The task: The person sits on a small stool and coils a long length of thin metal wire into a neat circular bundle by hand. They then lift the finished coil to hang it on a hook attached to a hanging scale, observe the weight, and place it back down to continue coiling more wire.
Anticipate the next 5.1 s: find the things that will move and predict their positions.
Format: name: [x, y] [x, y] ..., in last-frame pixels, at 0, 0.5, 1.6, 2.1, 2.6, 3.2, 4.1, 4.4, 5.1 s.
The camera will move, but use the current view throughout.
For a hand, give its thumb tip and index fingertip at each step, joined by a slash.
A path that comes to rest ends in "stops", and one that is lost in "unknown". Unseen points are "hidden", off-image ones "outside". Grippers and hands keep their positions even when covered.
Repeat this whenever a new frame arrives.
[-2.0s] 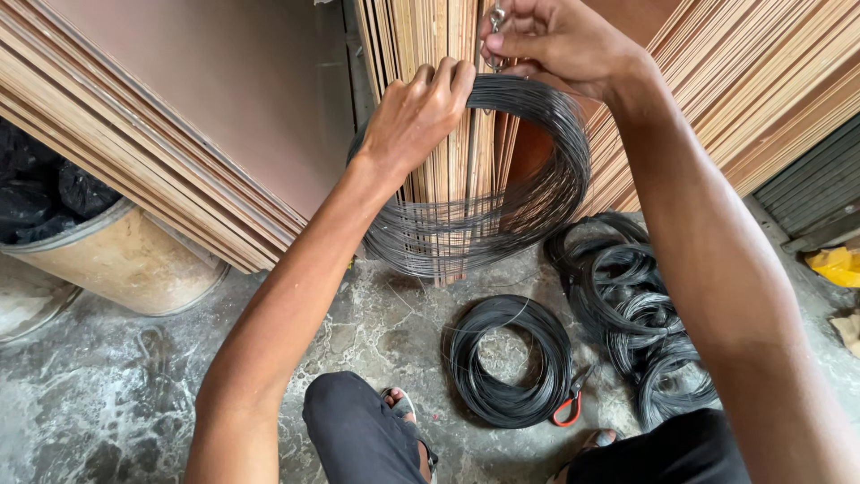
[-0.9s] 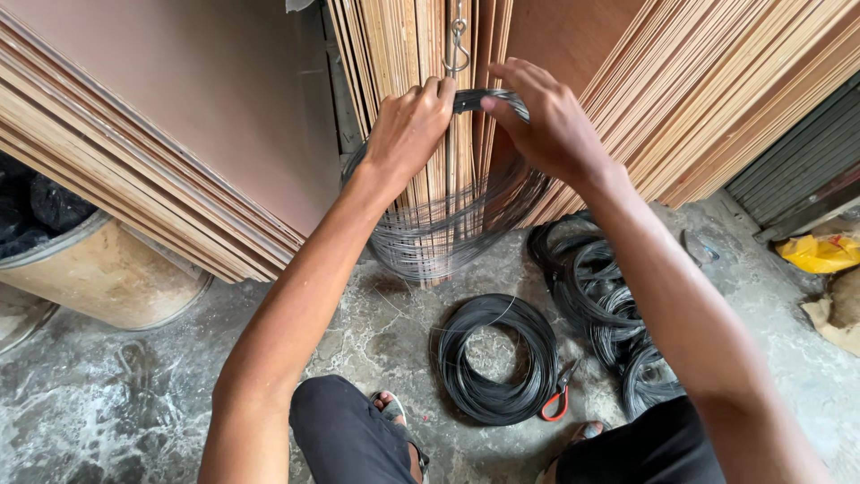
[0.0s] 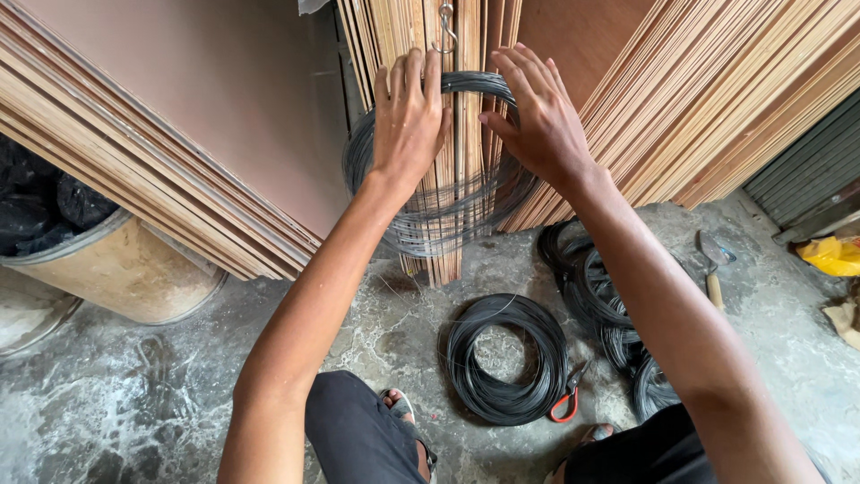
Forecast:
loosely wound coil of thin metal wire: [443, 165] [442, 160] [448, 173] [441, 163] [452, 181] [469, 259] [491, 318] [485, 319] [489, 338]
metal scale hook: [445, 32] [445, 32] [445, 32] [448, 41] [451, 51] hidden hidden hidden hidden
left hand: [439, 103]/[430, 50] [425, 105]/[416, 39] [421, 97]/[443, 81] [422, 67]/[436, 53] [416, 88]/[438, 69] [438, 203]/[458, 198] [475, 282]/[486, 281] [468, 294]/[477, 296] [484, 325]/[483, 319]
right hand: [486, 118]/[494, 55] [485, 117]/[495, 51] [461, 6]/outside unknown

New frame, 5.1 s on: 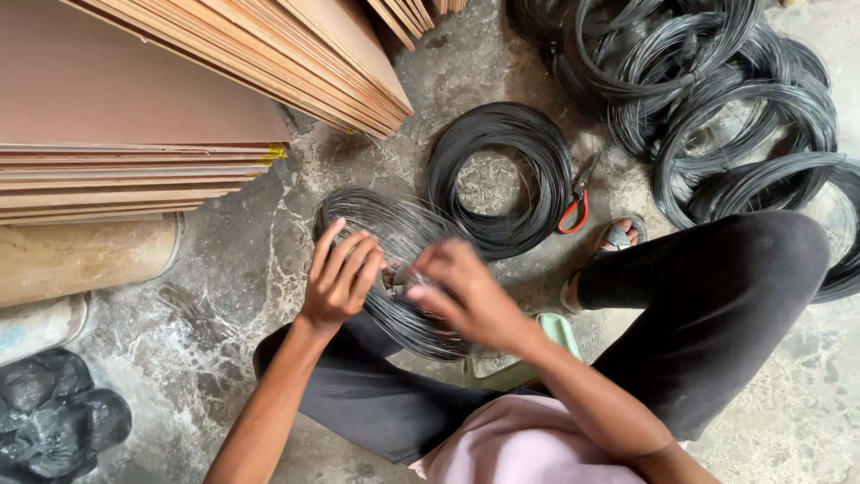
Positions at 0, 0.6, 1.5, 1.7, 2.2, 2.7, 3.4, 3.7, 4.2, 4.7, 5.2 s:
loosely wound coil of thin metal wire: [396, 273] [373, 285] [383, 281] [382, 277] [393, 269] [389, 267] [378, 267] [381, 273] [388, 260] [368, 275] [384, 276]
left hand: [385, 258]/[381, 249] [354, 264]/[349, 266] [362, 257]/[357, 247] [370, 263]/[356, 249] [387, 252]/[361, 241] [378, 244]/[342, 249] [369, 257]/[346, 245] [368, 258]/[345, 233] [377, 247]/[357, 236] [362, 270]/[323, 271] [377, 273]/[361, 255]
right hand: [408, 297]/[409, 278] [492, 166]/[493, 172] [484, 218]/[483, 229] [511, 184]/[501, 178] [459, 256]/[447, 257] [440, 291]/[429, 294] [476, 148]/[478, 139] [477, 178]/[461, 174] [429, 310]/[423, 313] [491, 167]/[490, 175] [530, 135]/[517, 125]

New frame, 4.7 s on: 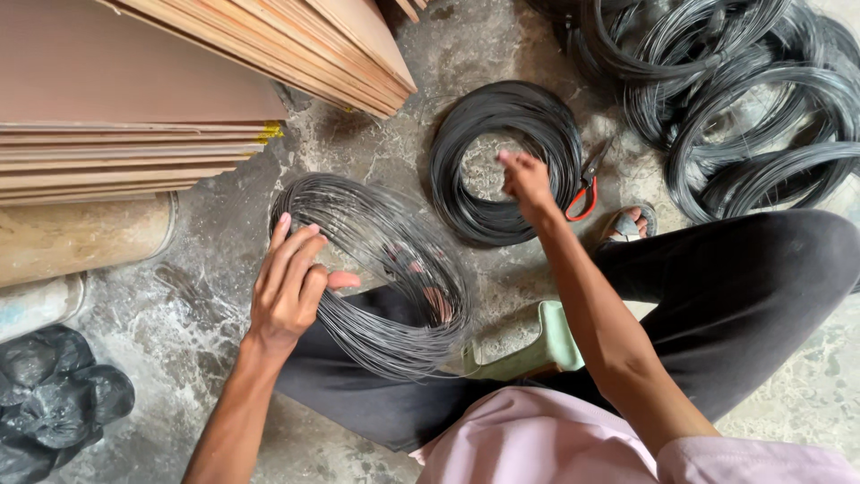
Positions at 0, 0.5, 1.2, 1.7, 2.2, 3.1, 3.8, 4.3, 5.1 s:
loosely wound coil of thin metal wire: [371, 276] [387, 275] [400, 251] [390, 263] [402, 266] [408, 258] [400, 274] [406, 268] [414, 261]
left hand: [364, 271]/[322, 271] [379, 272]/[363, 252] [393, 243]/[368, 242] [395, 262]/[361, 258] [397, 258]/[383, 238] [411, 261]/[377, 255] [399, 270]/[387, 247] [404, 255]/[384, 240] [420, 259]/[417, 231]
right hand: [500, 152]/[499, 160] [546, 122]/[532, 110] [429, 297]/[413, 284] [501, 155]/[501, 163] [504, 181]/[494, 175] [492, 186]/[543, 141] [520, 164]/[511, 158] [444, 301]/[431, 298] [476, 207]/[467, 203]

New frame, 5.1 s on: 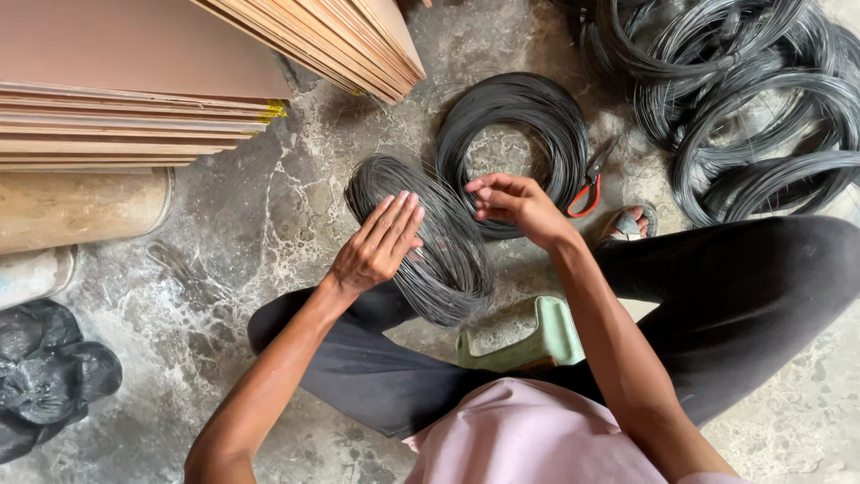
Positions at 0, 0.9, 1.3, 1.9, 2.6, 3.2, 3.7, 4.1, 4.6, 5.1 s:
loosely wound coil of thin metal wire: [419, 241] [424, 254] [408, 259] [415, 278] [426, 273] [419, 270] [421, 265] [417, 262] [421, 267] [416, 271]
left hand: [425, 238]/[423, 210] [416, 246]/[411, 236] [395, 257]/[402, 245] [413, 269]/[412, 253] [417, 259]/[403, 244] [415, 253]/[405, 238] [416, 251]/[395, 245] [419, 251]/[399, 243] [415, 256]/[401, 246] [415, 267]/[405, 255]
right hand: [482, 191]/[473, 187] [494, 187]/[533, 127] [527, 130]/[516, 140] [490, 211]/[477, 199] [503, 183]/[571, 139] [474, 243]/[462, 235] [498, 203]/[555, 150] [509, 171]/[497, 167] [550, 157]/[542, 149] [620, 136]/[613, 129]

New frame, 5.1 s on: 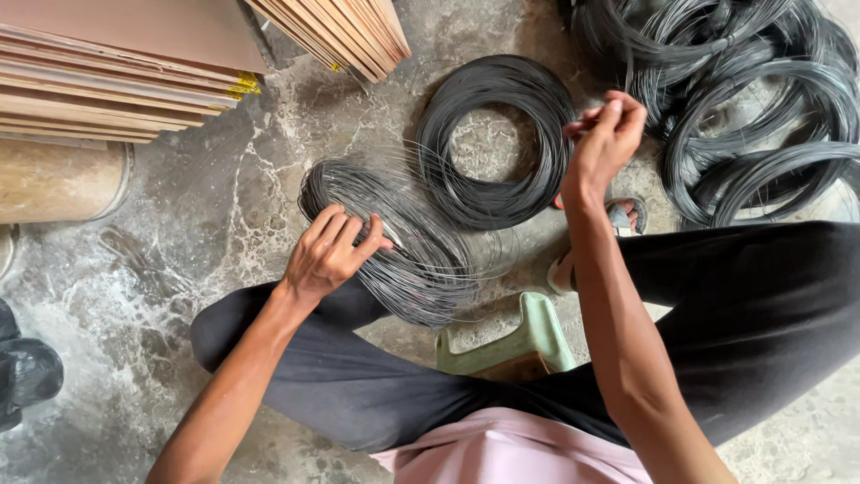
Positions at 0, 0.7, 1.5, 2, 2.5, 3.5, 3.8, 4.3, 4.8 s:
loosely wound coil of thin metal wire: [390, 239] [393, 232] [401, 225] [387, 225] [402, 230] [404, 233] [400, 228] stops
left hand: [389, 235]/[378, 220] [399, 214]/[383, 194] [406, 216]/[380, 203] [386, 212]/[394, 184] [404, 221]/[392, 194] [404, 222]/[398, 213] [404, 212]/[400, 197] [402, 218]/[382, 211] [391, 219]/[387, 203]
right hand: [619, 102]/[611, 95] [427, 240]/[416, 236] [485, 174]/[516, 154] [473, 168]/[464, 140] [408, 256]/[387, 236] [501, 135]/[493, 128] [435, 237]/[429, 230] [494, 172]/[536, 137] [505, 143]/[499, 120]

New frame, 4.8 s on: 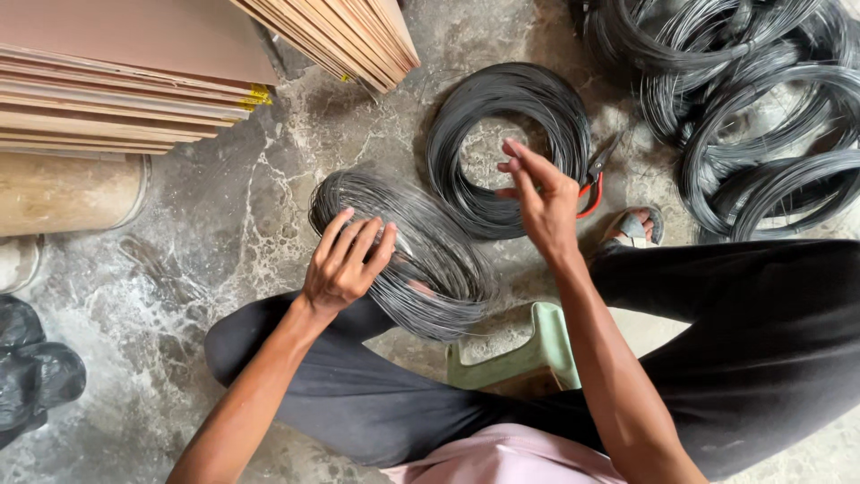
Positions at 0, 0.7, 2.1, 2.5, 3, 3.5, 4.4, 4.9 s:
loosely wound coil of thin metal wire: [402, 253] [407, 255] [399, 260] [401, 252] [404, 256] [406, 257] [390, 242] [392, 221]
left hand: [397, 242]/[392, 227] [401, 237]/[389, 229] [397, 242]/[399, 230] [405, 237]/[389, 229] [411, 248]/[389, 237] [402, 246]/[406, 216] [373, 246]/[384, 240] [376, 233]/[387, 225]
right hand: [512, 163]/[506, 140] [482, 210]/[495, 194] [463, 227]/[452, 217] [421, 293]/[413, 277] [498, 185]/[499, 180] [444, 249]/[436, 235] [520, 158]/[549, 128] [535, 148]/[553, 131]

